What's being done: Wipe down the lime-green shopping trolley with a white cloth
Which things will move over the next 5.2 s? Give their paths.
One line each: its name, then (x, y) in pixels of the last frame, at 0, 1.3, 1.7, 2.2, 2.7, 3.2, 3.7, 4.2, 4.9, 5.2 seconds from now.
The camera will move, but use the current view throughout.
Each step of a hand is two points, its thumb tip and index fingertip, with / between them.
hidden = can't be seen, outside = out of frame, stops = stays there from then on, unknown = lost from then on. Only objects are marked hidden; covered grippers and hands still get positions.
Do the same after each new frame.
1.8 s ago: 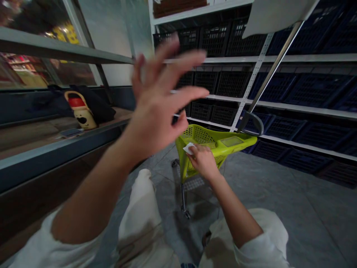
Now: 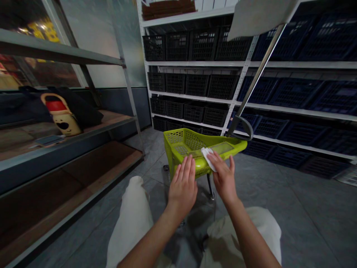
white cloth: (208, 156) (205, 158) (201, 160) (206, 157) (209, 156) (212, 156) (214, 155) (211, 154) (196, 160) (200, 158)
right hand: (214, 170)/(205, 156) (213, 171)/(204, 156) (210, 174)/(200, 159) (214, 170)/(204, 157) (215, 170)/(206, 156) (217, 170)/(208, 156) (218, 170)/(210, 154) (215, 170)/(206, 155) (206, 175)/(195, 161) (210, 173)/(200, 158)

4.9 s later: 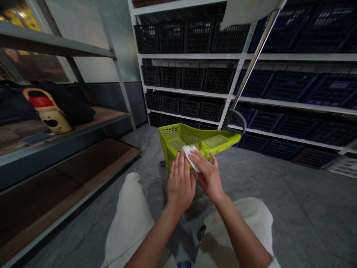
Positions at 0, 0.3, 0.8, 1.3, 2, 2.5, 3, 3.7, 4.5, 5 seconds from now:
white cloth: (190, 155) (194, 153) (190, 155) (192, 155) (205, 151) (202, 152) (190, 157) (205, 149) (189, 157) (188, 157)
right hand: (201, 169)/(190, 155) (204, 167)/(194, 152) (201, 169)/(190, 155) (200, 169)/(191, 154) (205, 164)/(198, 147) (204, 164)/(197, 149) (196, 168)/(189, 152) (206, 164)/(198, 147) (195, 171)/(187, 153) (195, 171)/(188, 153)

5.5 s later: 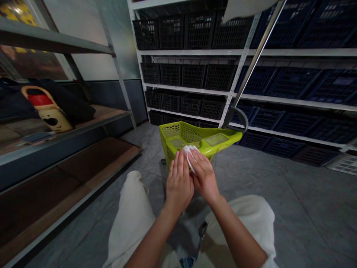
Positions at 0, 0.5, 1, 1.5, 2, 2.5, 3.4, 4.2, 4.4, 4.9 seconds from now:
white cloth: (190, 155) (194, 153) (199, 150) (207, 146) (210, 147) (208, 148) (190, 155) (193, 153) (197, 151) (203, 148)
right hand: (197, 168)/(190, 151) (202, 168)/(195, 151) (206, 167)/(197, 148) (210, 163)/(203, 145) (210, 164)/(205, 144) (211, 165)/(203, 147) (199, 169)/(190, 151) (202, 168)/(193, 150) (205, 167)/(194, 150) (207, 163)/(199, 147)

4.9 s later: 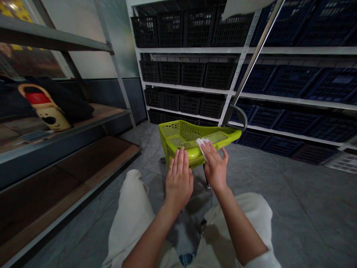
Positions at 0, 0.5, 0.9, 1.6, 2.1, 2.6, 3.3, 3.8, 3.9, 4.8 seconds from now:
white cloth: (202, 147) (209, 144) (206, 145) (190, 153) (191, 152) (197, 149) (208, 145) (207, 145) (193, 151) (192, 152)
right hand: (207, 161)/(198, 145) (211, 160)/(203, 143) (209, 160)/(201, 144) (199, 168)/(190, 151) (202, 167)/(191, 151) (205, 164)/(195, 148) (210, 161)/(203, 144) (210, 161)/(202, 145) (202, 165)/(193, 148) (200, 165)/(192, 150)

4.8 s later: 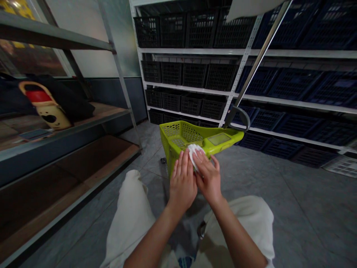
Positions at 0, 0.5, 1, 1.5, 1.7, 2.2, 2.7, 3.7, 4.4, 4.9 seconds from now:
white cloth: (194, 153) (194, 154) (199, 150) (202, 149) (207, 147) (191, 154) (197, 151) (205, 146) (217, 143) (196, 150)
lime-green shopping trolley: (194, 145) (194, 145) (193, 146) (194, 146) (193, 145) (193, 145) (192, 145) (190, 145) (188, 148) (187, 149)
left hand: (191, 172)/(191, 152) (190, 172)/(192, 152) (190, 172)/(191, 152) (189, 172)/(190, 152) (188, 171)/(189, 152) (188, 172)/(188, 153) (187, 172)/(188, 153) (183, 171)/(183, 153) (171, 171)/(169, 154) (194, 171)/(189, 150)
right hand: (202, 167)/(195, 152) (203, 167)/(194, 152) (207, 166)/(197, 150) (209, 164)/(200, 149) (211, 163)/(204, 147) (202, 167)/(193, 151) (205, 167)/(195, 151) (207, 161)/(200, 146) (223, 154)/(216, 143) (204, 162)/(196, 149)

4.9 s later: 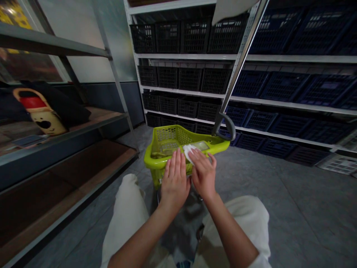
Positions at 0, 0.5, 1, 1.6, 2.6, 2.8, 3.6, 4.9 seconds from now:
white cloth: (190, 153) (188, 155) (198, 152) (212, 148) (193, 155) (209, 147) (203, 148) (208, 146)
right hand: (198, 164)/(190, 151) (197, 169)/(188, 154) (202, 167)/(197, 153) (209, 165)/(206, 151) (201, 166)/(196, 155) (209, 164)/(205, 151) (207, 164)/(201, 150) (212, 158)/(203, 147)

